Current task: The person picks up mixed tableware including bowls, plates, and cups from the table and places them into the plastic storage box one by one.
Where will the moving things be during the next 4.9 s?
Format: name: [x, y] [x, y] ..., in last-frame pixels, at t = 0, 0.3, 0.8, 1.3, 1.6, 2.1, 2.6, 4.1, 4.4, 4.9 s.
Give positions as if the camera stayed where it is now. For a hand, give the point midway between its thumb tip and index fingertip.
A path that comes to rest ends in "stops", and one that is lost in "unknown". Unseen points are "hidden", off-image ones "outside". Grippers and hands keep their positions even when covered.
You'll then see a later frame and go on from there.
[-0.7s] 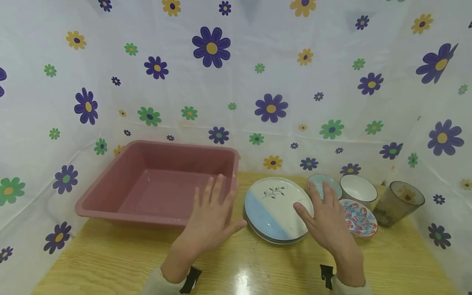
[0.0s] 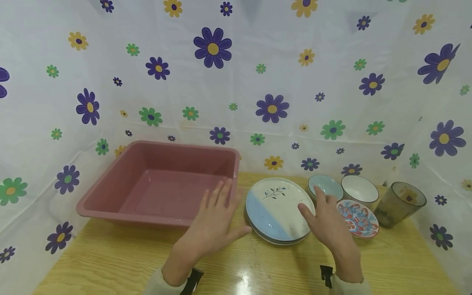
left hand: [239, 203] [245, 207] [249, 214] stops
right hand: [296, 193] [295, 194] [295, 198] [297, 202] [299, 204] [300, 208] [301, 210] stops

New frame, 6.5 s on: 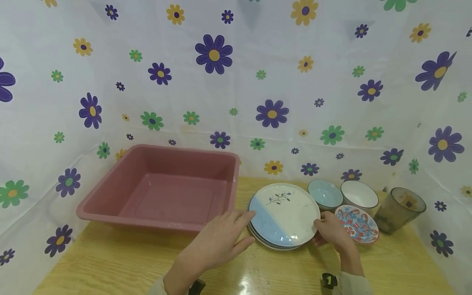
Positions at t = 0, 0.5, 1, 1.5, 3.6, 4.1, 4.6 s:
white and blue plate with leaf sprig: [285, 215] [285, 215] [284, 213] [285, 211] hidden [299, 201] [295, 206]
left hand: [246, 220] [245, 220] [246, 219] [246, 220] [246, 208] [240, 195] [241, 192]
right hand: [302, 216] [302, 216] [300, 210] [298, 207] unknown

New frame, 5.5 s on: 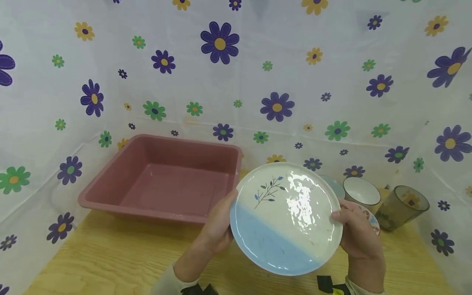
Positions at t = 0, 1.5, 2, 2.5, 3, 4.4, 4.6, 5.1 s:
white and blue plate with leaf sprig: [286, 218] [279, 217] [274, 215] [271, 213] [263, 205] [236, 179] [228, 173] [209, 166]
left hand: [238, 184] [231, 186] [227, 185] [224, 183] [218, 179] [198, 173] [192, 171] [179, 168]
right hand: [311, 203] [301, 198] [296, 197] [293, 195] stops

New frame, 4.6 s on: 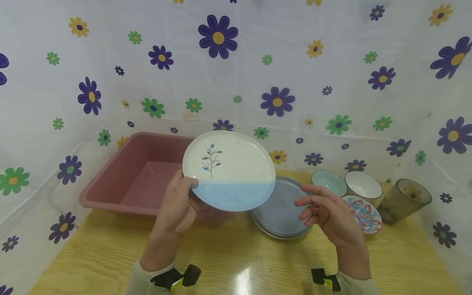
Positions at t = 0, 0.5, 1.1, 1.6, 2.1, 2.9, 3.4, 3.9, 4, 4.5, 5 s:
white and blue plate with leaf sprig: [229, 170] [210, 163] [194, 159] [176, 159] [170, 161] [162, 165] [158, 165] [158, 165] [158, 166] [155, 167] [155, 170]
left hand: [192, 169] [180, 166] [165, 162] [145, 163] [137, 165] [130, 168] stops
right hand: [296, 189] [294, 191] [293, 191] [285, 193] [276, 195] [249, 199] [234, 200] [229, 194] [229, 194] [224, 194] [224, 195]

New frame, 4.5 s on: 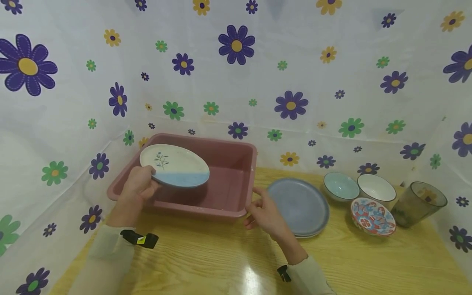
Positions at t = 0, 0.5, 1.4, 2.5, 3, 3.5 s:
white and blue plate with leaf sprig: [174, 166] [174, 168] [174, 173] [175, 176] hidden hidden

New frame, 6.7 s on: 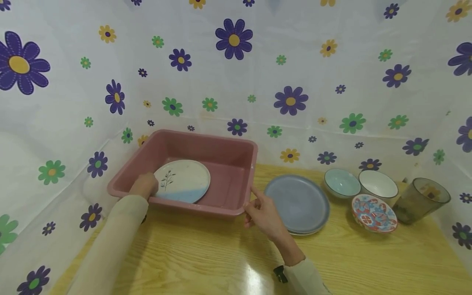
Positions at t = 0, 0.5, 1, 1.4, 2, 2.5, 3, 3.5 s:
right hand: [239, 191] [239, 192] [240, 192] [243, 192] [257, 188] [284, 183] [298, 186] [308, 191]

